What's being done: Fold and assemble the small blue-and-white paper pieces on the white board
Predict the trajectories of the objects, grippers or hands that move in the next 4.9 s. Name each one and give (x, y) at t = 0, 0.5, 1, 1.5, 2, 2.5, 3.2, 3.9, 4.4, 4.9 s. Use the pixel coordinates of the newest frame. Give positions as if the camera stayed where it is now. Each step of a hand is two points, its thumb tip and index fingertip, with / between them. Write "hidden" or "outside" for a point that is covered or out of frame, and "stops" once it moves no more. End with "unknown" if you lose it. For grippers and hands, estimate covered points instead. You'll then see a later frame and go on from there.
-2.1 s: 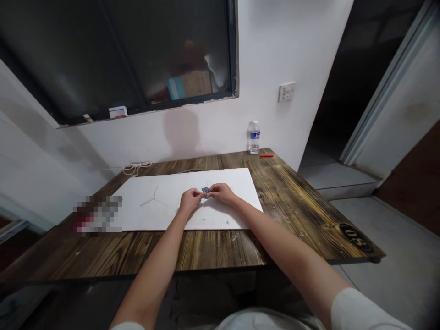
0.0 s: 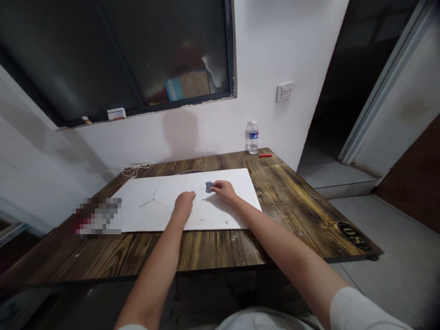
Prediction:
left hand: (192, 198)/(195, 200) (192, 198)/(195, 199) (191, 194)/(196, 192) (204, 192)/(200, 186) (206, 194)/(202, 187) (208, 195)/(203, 190) (205, 197)/(205, 189) (205, 197)/(205, 195) (203, 196)/(205, 198) (203, 194)/(202, 197)

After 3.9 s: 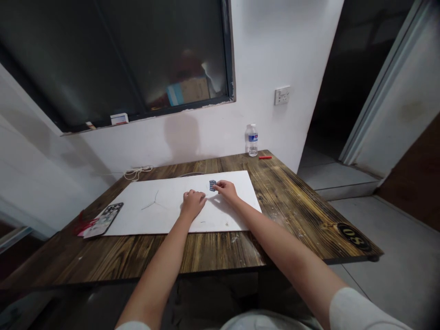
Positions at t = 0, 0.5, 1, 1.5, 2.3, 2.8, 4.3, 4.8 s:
blue-and-white patterned paper piece: (212, 185) (213, 185) (212, 184) (215, 181) (221, 177) (229, 174) (222, 178) (222, 178)
left hand: (206, 199)/(206, 198) (204, 198)/(206, 201) (204, 196)/(203, 200) (205, 189)/(205, 191) (221, 177)/(218, 180) (214, 182)/(214, 181) unknown
right hand: (213, 186)/(215, 188) (213, 186)/(215, 188) (213, 185)/(215, 187) (216, 182)/(217, 185) (222, 177)/(221, 180) (230, 173)/(229, 175) (222, 178)/(222, 180) (223, 178)/(223, 180)

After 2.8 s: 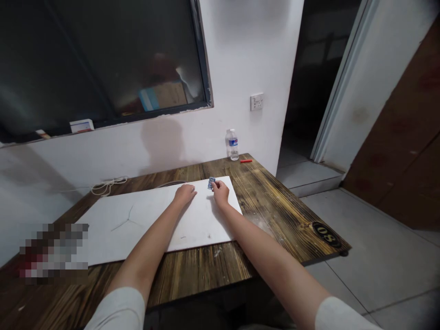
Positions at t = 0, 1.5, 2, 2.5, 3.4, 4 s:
blue-and-white patterned paper piece: (211, 183) (203, 188) stops
right hand: (212, 182)/(211, 184) (204, 187)/(204, 190) stops

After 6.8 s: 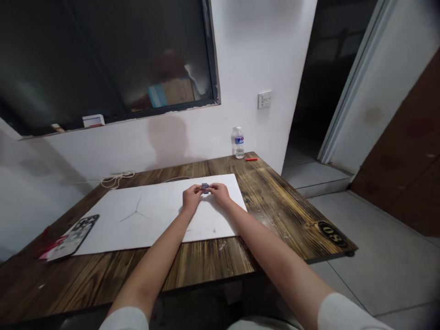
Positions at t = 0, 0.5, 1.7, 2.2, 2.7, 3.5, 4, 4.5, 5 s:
left hand: (205, 191)/(203, 187) (203, 194)/(205, 193) (206, 196)/(204, 198) (207, 197)/(203, 199) (206, 194)/(202, 197) (207, 192)/(206, 188) stops

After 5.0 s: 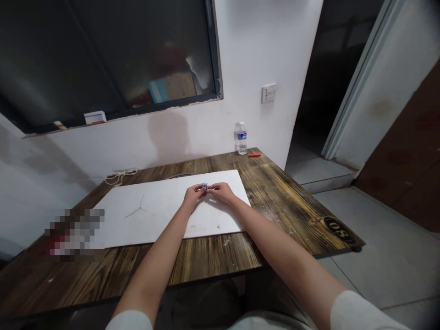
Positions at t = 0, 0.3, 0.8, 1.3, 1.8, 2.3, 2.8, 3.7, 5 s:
right hand: (207, 191)/(206, 190) (208, 191)/(206, 190) (208, 190)/(207, 190) (207, 191)/(207, 190) (207, 190)/(207, 190) (211, 185)/(209, 189) (213, 183)/(211, 185) (212, 186)/(210, 186) (211, 192)/(210, 192)

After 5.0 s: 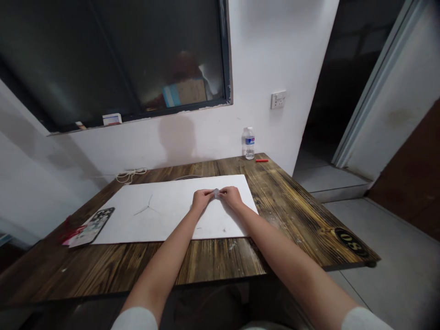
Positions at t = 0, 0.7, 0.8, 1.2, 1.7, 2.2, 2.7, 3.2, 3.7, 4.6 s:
left hand: (216, 193)/(215, 191) (218, 196)/(215, 192) (217, 196)/(215, 192) (216, 195)/(217, 188) (216, 195)/(218, 186) (217, 196)/(218, 189) (218, 194)/(216, 187) (217, 191)/(215, 188) (216, 189)/(214, 186) (204, 182)/(203, 181)

